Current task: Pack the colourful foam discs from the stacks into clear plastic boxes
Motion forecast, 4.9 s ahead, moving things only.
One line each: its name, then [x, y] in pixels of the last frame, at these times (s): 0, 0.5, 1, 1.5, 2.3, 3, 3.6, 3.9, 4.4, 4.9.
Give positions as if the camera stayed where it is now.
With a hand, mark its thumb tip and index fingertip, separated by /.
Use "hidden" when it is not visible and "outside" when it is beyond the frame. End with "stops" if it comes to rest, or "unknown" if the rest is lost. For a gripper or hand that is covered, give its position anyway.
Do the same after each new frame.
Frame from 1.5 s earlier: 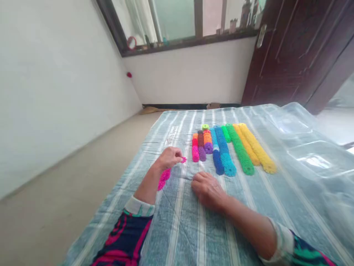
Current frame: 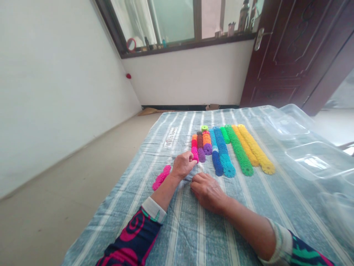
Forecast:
pink foam disc: hidden hidden hidden [167, 170] [193, 175] [191, 163] [194, 161] stops
left hand: [195, 161]/[192, 162] [191, 158]/[190, 160] [165, 168]/[164, 170] [166, 172]/[167, 171] [195, 178]/[193, 178] [190, 163]/[191, 167] [192, 160]/[195, 162] [190, 159]/[192, 161] [189, 159]/[191, 155] [189, 159]/[188, 159]
right hand: [192, 188]/[196, 193] [192, 188]/[195, 193] [193, 188]/[195, 195] [192, 187]/[194, 195] [198, 176]/[195, 179] [198, 177]/[195, 173] [197, 181]/[193, 180] stops

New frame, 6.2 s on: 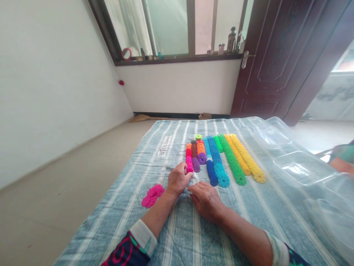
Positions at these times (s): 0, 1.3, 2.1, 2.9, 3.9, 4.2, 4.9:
pink foam disc: hidden [162, 193] [162, 194] [193, 186] [196, 173] [192, 176] hidden
left hand: [189, 174]/[187, 172] [161, 192]/[162, 191] [163, 192]/[165, 189] [192, 185]/[192, 186] [155, 188]/[151, 192] [158, 200]/[155, 193] [161, 199]/[158, 194]
right hand: [193, 194]/[190, 196] [194, 195]/[190, 196] [194, 195]/[190, 196] [196, 186]/[193, 186] [200, 170]/[199, 174] [196, 173]/[196, 177] [188, 182]/[188, 179]

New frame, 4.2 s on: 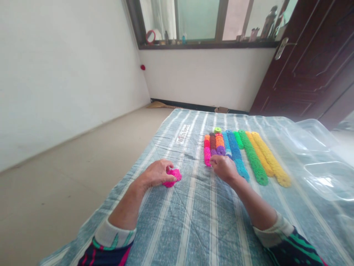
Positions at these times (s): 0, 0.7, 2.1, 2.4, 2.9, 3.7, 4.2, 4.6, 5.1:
pink foam disc: hidden hidden hidden hidden [180, 174] [190, 176] [192, 176] [210, 162] [209, 164]
left hand: [177, 179]/[173, 173] [179, 179]/[176, 174] [170, 189]/[171, 171] [173, 186]/[173, 175] [175, 182]/[177, 180] [192, 181]/[190, 183] [183, 179]/[184, 180] [184, 174]/[185, 176] [186, 172]/[187, 174]
right hand: [213, 162]/[212, 165] [205, 169]/[204, 167] [212, 161]/[214, 166] [208, 163]/[211, 166] [198, 174]/[199, 176] [194, 177]/[194, 178] [196, 180]/[196, 180] [214, 159]/[214, 164] [212, 161]/[211, 162]

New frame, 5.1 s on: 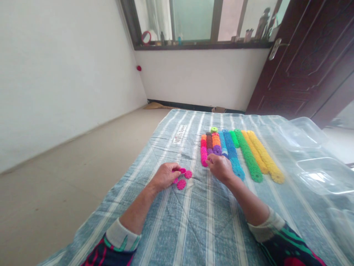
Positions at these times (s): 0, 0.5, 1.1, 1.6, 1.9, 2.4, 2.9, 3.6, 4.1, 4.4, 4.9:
pink foam disc: [183, 171] [189, 173] [205, 163] [205, 164] [204, 163] [204, 163] [204, 163] hidden hidden hidden hidden
pink foam disc: hidden hidden [186, 170] [187, 171] [187, 171] [187, 172] [187, 171] [190, 172] [204, 164] stops
pink foam disc: hidden hidden hidden hidden hidden hidden hidden hidden [178, 173] [179, 172] [186, 174]
left hand: [183, 173]/[184, 174] [191, 175]/[189, 176] [189, 173]/[186, 174] [190, 174]/[187, 174] [190, 174]/[188, 174] [190, 174]/[188, 175] [190, 174]/[187, 176] [192, 175]/[190, 177] [184, 167]/[183, 166] [185, 167]/[183, 166] [190, 169]/[188, 170]
right hand: [208, 161]/[208, 162] [192, 170]/[192, 170] [208, 159]/[209, 167] [205, 163]/[210, 164] [205, 165]/[210, 168] [204, 164]/[208, 165] [204, 164]/[208, 165] [193, 170]/[192, 175] [206, 161]/[206, 167] [205, 160]/[205, 162] [188, 176]/[187, 174]

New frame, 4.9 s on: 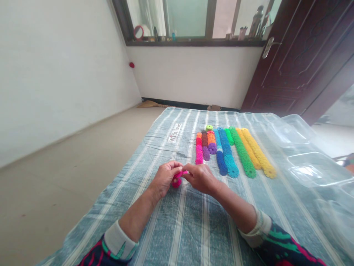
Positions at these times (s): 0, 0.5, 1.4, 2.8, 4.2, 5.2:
pink foam disc: [180, 173] [187, 164] [198, 162] [200, 162] hidden hidden
pink foam disc: hidden [177, 177] [177, 174] [178, 174] [200, 163] hidden
right hand: [183, 175]/[182, 173] [191, 164]/[190, 168] [198, 165]/[194, 160] [182, 177]/[184, 179] [202, 161]/[203, 164] [193, 169]/[192, 174]

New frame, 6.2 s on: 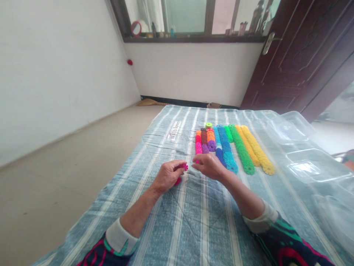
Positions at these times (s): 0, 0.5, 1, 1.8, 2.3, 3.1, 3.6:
pink foam disc: [184, 167] [199, 160] [198, 162] hidden hidden hidden hidden
pink foam disc: [177, 181] [177, 181] [176, 178] [199, 160] [199, 162] hidden hidden
pink foam disc: hidden hidden [176, 181] [182, 170] [184, 171] [198, 161] [198, 163]
left hand: [187, 169]/[188, 165] [180, 173]/[176, 174] [178, 182]/[175, 182] [185, 171]/[184, 173] [187, 173]/[185, 175] [188, 169]/[188, 165] [187, 170]/[188, 168]
right hand: [194, 165]/[193, 165] [203, 157]/[203, 163] [201, 159]/[203, 162] [203, 158]/[203, 163] [201, 159]/[202, 161] [199, 161]/[199, 165] [202, 162]/[204, 164]

